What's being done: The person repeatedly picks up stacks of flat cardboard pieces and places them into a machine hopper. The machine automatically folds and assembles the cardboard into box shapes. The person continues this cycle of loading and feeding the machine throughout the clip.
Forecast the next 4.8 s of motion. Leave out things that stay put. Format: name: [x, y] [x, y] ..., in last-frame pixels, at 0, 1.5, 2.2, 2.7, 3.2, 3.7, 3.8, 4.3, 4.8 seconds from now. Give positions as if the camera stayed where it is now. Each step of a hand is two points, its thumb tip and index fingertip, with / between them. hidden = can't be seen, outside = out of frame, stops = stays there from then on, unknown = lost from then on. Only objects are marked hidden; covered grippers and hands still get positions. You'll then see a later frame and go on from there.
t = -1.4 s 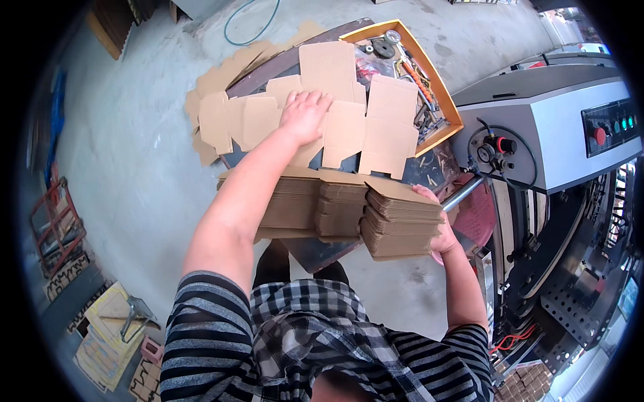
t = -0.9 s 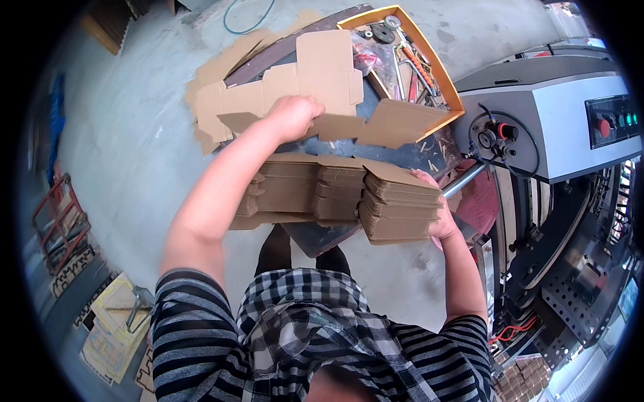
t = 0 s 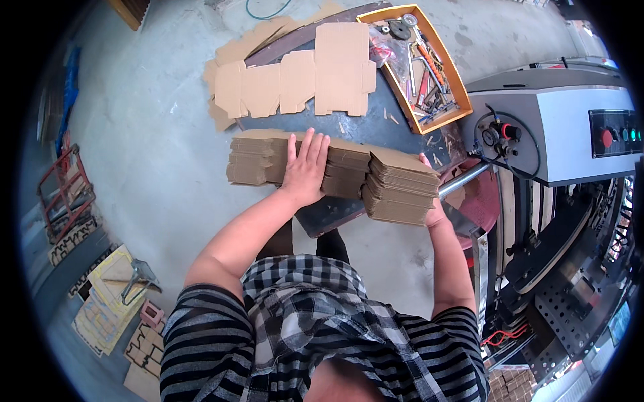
thick stack of cardboard blanks: [332, 171] [341, 160] [338, 161] [342, 163] [413, 150] [540, 375] [535, 387] [568, 364] [571, 336]
left hand: [323, 185]/[326, 137] [330, 175]/[332, 128] [330, 163]/[336, 132] [326, 168]/[335, 139] [431, 237]/[496, 219] outside outside [509, 359]/[531, 357] [506, 342]/[531, 335]
right hand: [402, 196]/[419, 161] [405, 195]/[410, 166] [324, 228]/[323, 203] [340, 171]/[344, 139] [391, 228]/[466, 173] [515, 393]/[529, 371] [515, 400]/[525, 383] [558, 377]/[561, 369] [566, 341]/[566, 336]

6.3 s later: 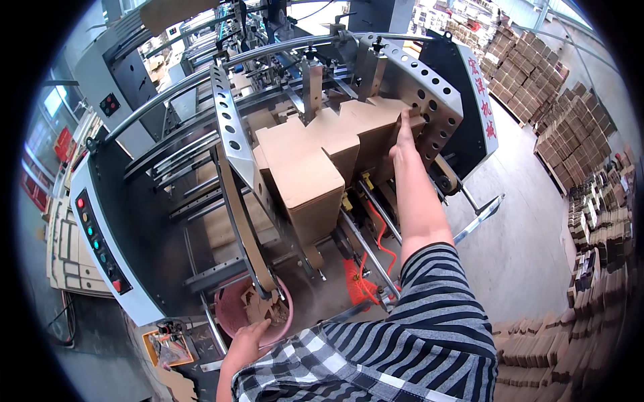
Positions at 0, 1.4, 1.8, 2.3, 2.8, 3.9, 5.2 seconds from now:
thin stack of cardboard blanks: [177, 385] [177, 385] [177, 385] [177, 385] [177, 385] [177, 385] [203, 384]
left hand: [272, 348]/[267, 321] [289, 333]/[292, 306] [286, 339]/[286, 311] [284, 331]/[287, 305] [327, 268]/[338, 235] [315, 321]/[315, 299] outside
right hand: [407, 111]/[399, 129] [403, 114]/[402, 133] [330, 223]/[333, 223] [320, 220]/[328, 219] [393, 165]/[395, 164] [390, 208]/[390, 204] [202, 359]/[205, 356]

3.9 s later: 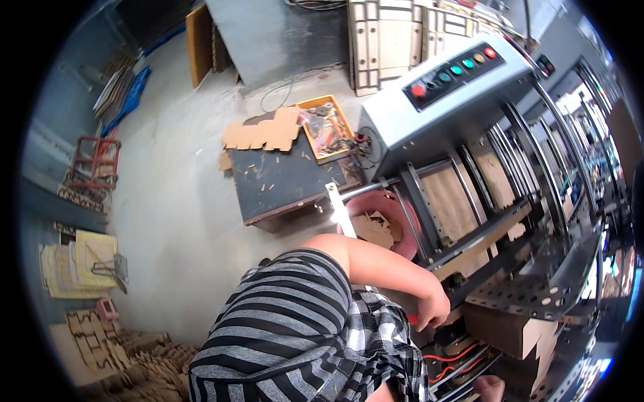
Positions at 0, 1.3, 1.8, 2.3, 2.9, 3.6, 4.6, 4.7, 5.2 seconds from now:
thin stack of cardboard blanks: [264, 133] [281, 149] [295, 198] [270, 166] stops
small bunch of cardboard blanks: hidden [258, 134] [258, 134] [258, 134] [261, 137] [257, 134] [248, 124] [245, 114] [242, 115]
loose cardboard blank: hidden hidden [268, 119] [268, 119] [268, 129] [240, 125] [242, 133] [236, 125] [239, 104]
left hand: [412, 331]/[427, 327] [195, 199]/[196, 197] [220, 149]/[221, 148] [234, 143]/[240, 136] [256, 144]/[258, 139] [249, 136]/[253, 135] [233, 135]/[237, 136] [229, 127]/[231, 127] [217, 108]/[232, 111]
right hand: [479, 379]/[480, 378] [317, 159]/[320, 163] [330, 190]/[337, 193] [278, 114]/[292, 111] [284, 118]/[294, 116] [254, 119]/[258, 122] [232, 130]/[235, 131] [228, 125]/[232, 125] [241, 136]/[247, 137]

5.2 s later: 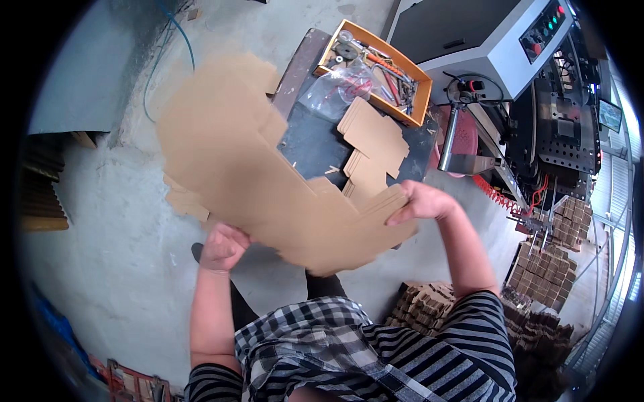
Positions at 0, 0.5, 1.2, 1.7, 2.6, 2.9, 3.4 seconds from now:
small bunch of cardboard blanks: [267, 191] [346, 215] [376, 219] [377, 201] stops
loose cardboard blank: [267, 191] [352, 213] [369, 219] [325, 204] hidden hidden hidden
messy pile of cardboard blanks: [183, 199] [183, 199] [183, 199] [183, 199] [191, 179] [185, 173] [182, 167]
left hand: [226, 247]/[239, 208] [330, 254]/[336, 245] [295, 259]/[294, 254] [211, 250]/[208, 246] [200, 172]/[188, 162] [191, 160]/[184, 153] [202, 166]/[198, 158]
right hand: [388, 227]/[379, 213] [402, 145]/[389, 137] [385, 146]/[382, 146] [272, 249]/[259, 236] [235, 195]/[238, 189] [214, 172]/[214, 170] [203, 180]/[202, 169]

